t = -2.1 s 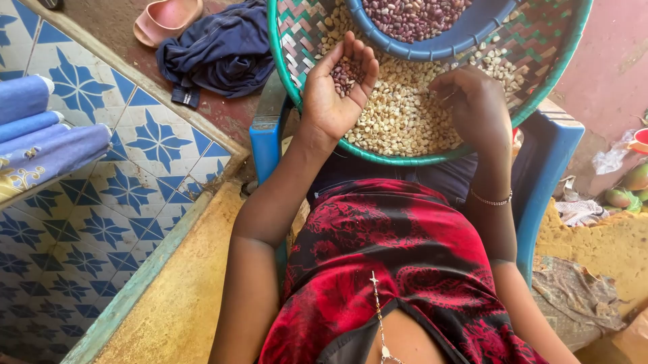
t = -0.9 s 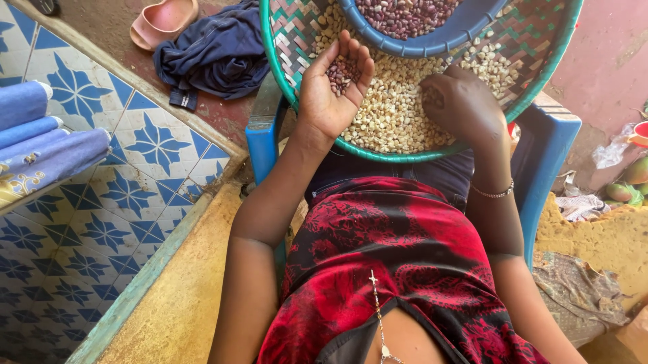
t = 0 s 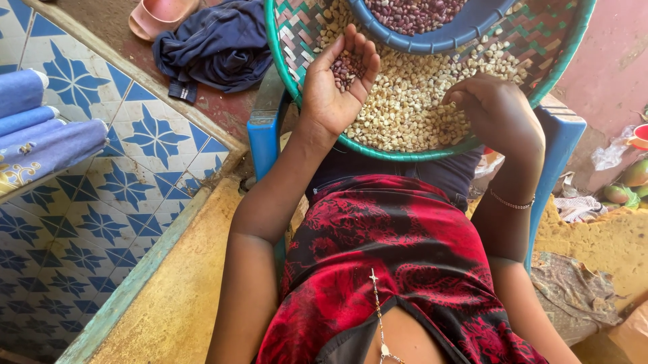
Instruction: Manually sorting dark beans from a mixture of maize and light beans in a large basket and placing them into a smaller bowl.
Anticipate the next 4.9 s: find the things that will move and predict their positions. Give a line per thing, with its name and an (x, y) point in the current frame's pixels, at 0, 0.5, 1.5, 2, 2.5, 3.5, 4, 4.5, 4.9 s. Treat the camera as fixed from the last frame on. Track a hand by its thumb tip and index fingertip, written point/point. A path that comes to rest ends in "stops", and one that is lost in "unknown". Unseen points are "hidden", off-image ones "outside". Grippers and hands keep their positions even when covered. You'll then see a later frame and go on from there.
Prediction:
right hand: (458, 96)/(450, 99) (457, 88)/(450, 104) (458, 65)/(450, 61) (487, 70)/(473, 66) (465, 60)/(459, 47) (472, 71)/(453, 59) (389, 114)/(403, 26) (440, 152)/(417, 138) (394, 108)/(405, 31)

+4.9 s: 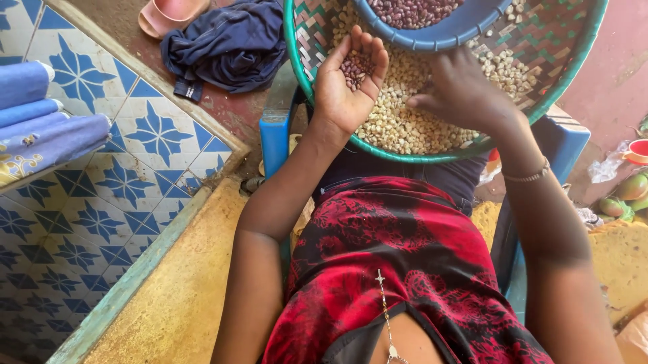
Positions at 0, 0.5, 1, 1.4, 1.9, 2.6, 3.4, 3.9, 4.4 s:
right hand: (404, 110)/(418, 35) (407, 88)/(399, 72) (496, 91)/(483, 97) (442, 93)/(431, 90) (437, 96)/(424, 92) (427, 88)/(422, 89) (452, 85)/(448, 86) (432, 94)/(427, 80) (456, 98)/(446, 92)

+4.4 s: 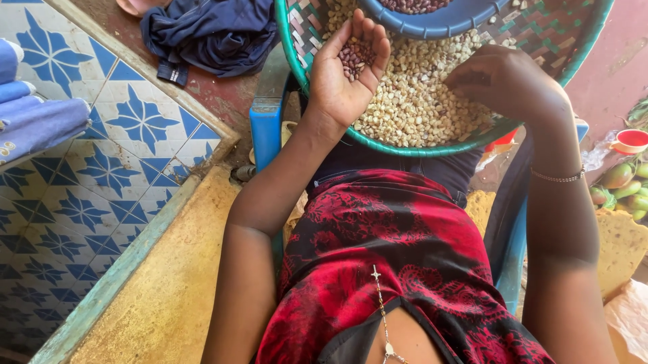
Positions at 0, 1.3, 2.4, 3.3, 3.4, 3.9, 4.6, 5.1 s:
handful of dark red beans: (355, 58) (355, 58) (354, 58) (354, 58) (355, 58) (354, 58) (354, 58) (371, 70)
left hand: (347, 24)/(361, 14) (347, 24)/(361, 14) (347, 24)/(359, 14) (347, 25)/(360, 15) (347, 25)/(359, 15) (347, 24)/(359, 14) (346, 24)/(360, 14) (370, 36)/(389, 34)
right hand: (458, 89)/(447, 82) (476, 101)/(469, 93) (441, 102)/(435, 97) (449, 99)/(441, 90) (441, 96)/(432, 93) (432, 109)/(429, 98) (481, 79)/(478, 73) (511, 109)/(449, 29)

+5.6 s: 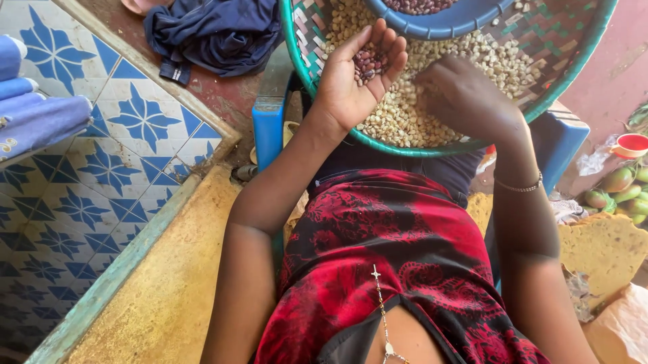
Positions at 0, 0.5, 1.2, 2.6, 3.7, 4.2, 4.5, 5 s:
right hand: (428, 96)/(418, 83) (486, 101)/(479, 92) (490, 84)/(476, 71) (460, 103)/(455, 92) (454, 89)/(449, 90) (490, 106)/(472, 109) (475, 112)/(465, 110) (464, 93)/(460, 88)

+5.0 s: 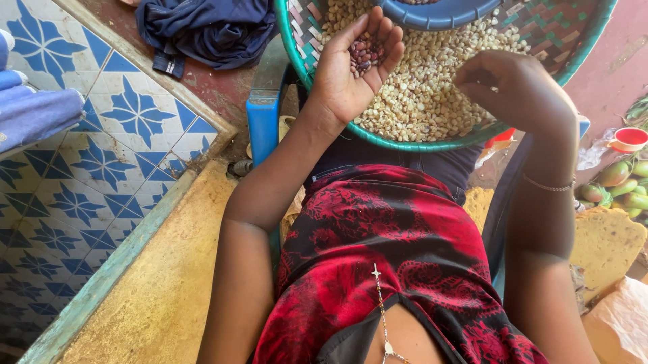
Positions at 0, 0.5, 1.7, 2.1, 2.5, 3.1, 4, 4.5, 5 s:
right hand: (465, 86)/(460, 81) (428, 87)/(423, 75) (412, 72)/(407, 63) (426, 65)/(435, 64) (442, 71)/(432, 66) (487, 43)/(469, 48) (451, 68)/(435, 58) (451, 67)/(438, 57) (448, 70)/(432, 67)

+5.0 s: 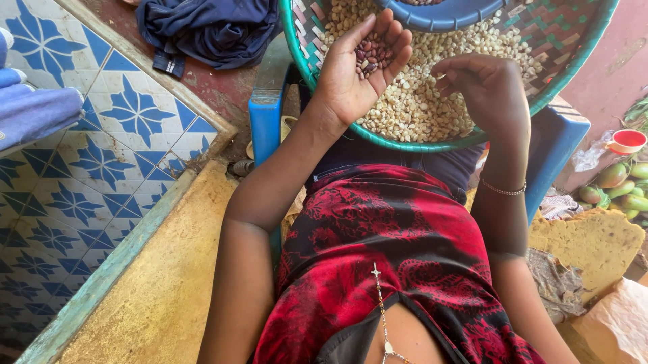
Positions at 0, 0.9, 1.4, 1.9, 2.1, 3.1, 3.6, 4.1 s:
right hand: (451, 72)/(435, 69) (436, 99)/(418, 96) (482, 53)/(467, 43) (462, 76)/(457, 71) (457, 86)/(459, 77) (539, 256)/(530, 258) unknown

